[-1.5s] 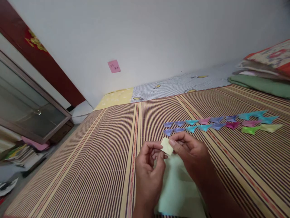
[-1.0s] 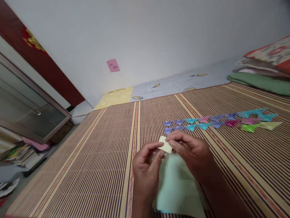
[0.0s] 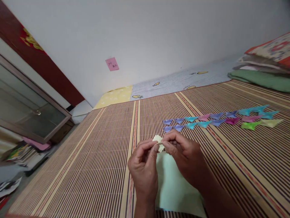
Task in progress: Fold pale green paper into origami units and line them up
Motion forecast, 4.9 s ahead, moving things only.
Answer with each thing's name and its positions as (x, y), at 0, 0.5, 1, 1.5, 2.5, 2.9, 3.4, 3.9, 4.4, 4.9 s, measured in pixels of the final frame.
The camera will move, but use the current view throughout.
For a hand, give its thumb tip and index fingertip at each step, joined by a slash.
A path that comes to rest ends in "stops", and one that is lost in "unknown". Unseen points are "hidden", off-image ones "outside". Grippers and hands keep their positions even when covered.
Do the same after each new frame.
pale yellow-green folded origami paper: (159, 142) (156, 139) (155, 140) (157, 143) (158, 143) (158, 144) (157, 146) (160, 152) (165, 152) (163, 152)
left hand: (157, 145)/(158, 145) (155, 144)/(155, 140) (156, 144)/(151, 139) (157, 143)/(155, 142) (157, 142)/(154, 141) (155, 142)/(158, 153) (159, 144)/(160, 151) (159, 143)/(164, 152) (157, 142)/(170, 149) (162, 145)/(170, 147)
right hand: (164, 141)/(163, 147) (162, 141)/(160, 142) (160, 142)/(159, 146) (160, 141)/(163, 147) (162, 142)/(165, 151) (161, 143)/(163, 152) (162, 145)/(165, 155) unknown

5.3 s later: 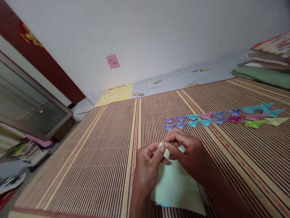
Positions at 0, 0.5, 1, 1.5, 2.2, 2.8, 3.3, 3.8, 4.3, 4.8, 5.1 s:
pale yellow-green folded origami paper: (165, 150) (153, 146) (157, 144) (158, 146) (158, 143) (158, 143) (161, 144) (159, 145) (161, 143) stops
left hand: (166, 143)/(175, 147) (156, 142)/(156, 144) (158, 142)/(163, 148) (163, 145)/(168, 148) (160, 143)/(164, 145) (160, 142)/(166, 146) (162, 144)/(168, 146) (163, 145)/(165, 149) (161, 142)/(169, 152) (161, 144)/(164, 158) (161, 145)/(163, 157)
right hand: (165, 142)/(166, 147) (159, 149)/(155, 150) (162, 146)/(163, 152) (164, 145)/(165, 151) (165, 143)/(166, 146) (166, 143)/(167, 150) (165, 143)/(166, 144) (165, 145)/(168, 152) (165, 144)/(169, 152) (165, 145)/(168, 157) (165, 147)/(170, 157)

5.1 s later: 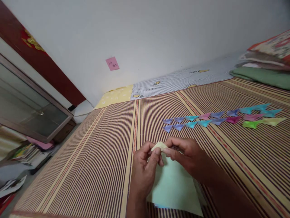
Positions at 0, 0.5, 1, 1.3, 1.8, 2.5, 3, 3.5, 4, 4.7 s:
left hand: (159, 147)/(161, 158) (154, 144)/(156, 145) (156, 144)/(155, 142) (156, 144)/(154, 146) (160, 146)/(159, 150) (158, 144)/(158, 150) (157, 144)/(157, 146) (160, 146)/(161, 148) (162, 149)/(163, 152) (159, 148)/(161, 153)
right hand: (162, 148)/(167, 158) (162, 147)/(166, 156) (165, 147)/(163, 154) (165, 144)/(165, 153) (166, 143)/(164, 147) (171, 142)/(170, 147) (169, 143)/(168, 149) (169, 146)/(169, 153) (170, 146)/(169, 153) (167, 149)/(164, 152)

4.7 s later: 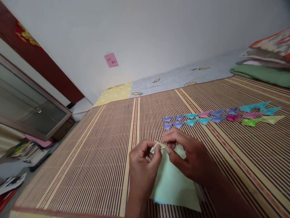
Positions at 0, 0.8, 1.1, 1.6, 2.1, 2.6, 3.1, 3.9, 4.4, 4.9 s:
left hand: (158, 146)/(160, 151) (162, 146)/(164, 148) (162, 146)/(166, 149) (165, 147)/(167, 150) (162, 144)/(163, 141) (160, 141)/(161, 144) (156, 140)/(161, 142) (158, 142)/(159, 147) (156, 144)/(155, 146) (154, 141)/(152, 145)
right hand: (166, 147)/(164, 149) (170, 144)/(169, 147) (170, 144)/(171, 148) (169, 144)/(166, 147) (169, 142)/(169, 146) (165, 143)/(166, 149) (166, 143)/(163, 147) (160, 144)/(161, 149) stops

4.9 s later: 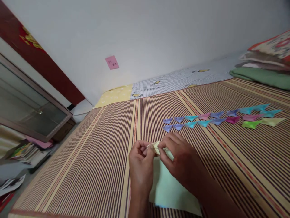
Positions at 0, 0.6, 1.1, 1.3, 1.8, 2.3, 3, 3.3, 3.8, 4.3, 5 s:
pale yellow-green folded origami paper: (156, 147) (159, 149) (157, 148) (157, 149) (157, 151) (162, 145) (162, 147) (161, 147) (159, 150) stops
left hand: (154, 144)/(152, 148) (156, 142)/(156, 149) (159, 145)/(159, 142) (158, 146)/(160, 148) (162, 152)/(166, 151) (160, 149)/(165, 154) (158, 147)/(163, 152) (159, 147)/(164, 154) (163, 149)/(165, 154) (164, 151)/(165, 152) (160, 149)/(166, 153)
right hand: (162, 146)/(162, 153) (163, 145)/(164, 152) (165, 145)/(164, 151) (164, 146)/(164, 152) (166, 148)/(166, 154) (168, 147)/(165, 146) (171, 145)/(167, 148) (170, 145)/(169, 150) (167, 147)/(167, 152) (167, 147)/(166, 153) (166, 148)/(165, 151)

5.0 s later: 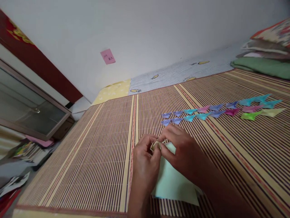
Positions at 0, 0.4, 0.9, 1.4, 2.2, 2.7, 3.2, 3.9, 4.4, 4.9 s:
pale yellow-green folded origami paper: (155, 145) (155, 145) (160, 140) (163, 140) (163, 140) (163, 140) (159, 140) stops
left hand: (158, 143)/(163, 147) (157, 143)/(162, 148) (156, 143)/(163, 145) (159, 143)/(168, 144) (156, 142)/(165, 142) (157, 142)/(166, 143) (155, 141)/(160, 144) (154, 140)/(158, 142) (153, 140)/(160, 140) (154, 140)/(161, 142)
right hand: (163, 142)/(162, 145) (165, 141)/(163, 144) (168, 139)/(168, 143) (171, 139)/(171, 144) (169, 139)/(167, 141) (168, 138)/(168, 143) (167, 138)/(166, 142) (167, 140)/(164, 141) (169, 139)/(164, 143) (165, 140)/(161, 142)

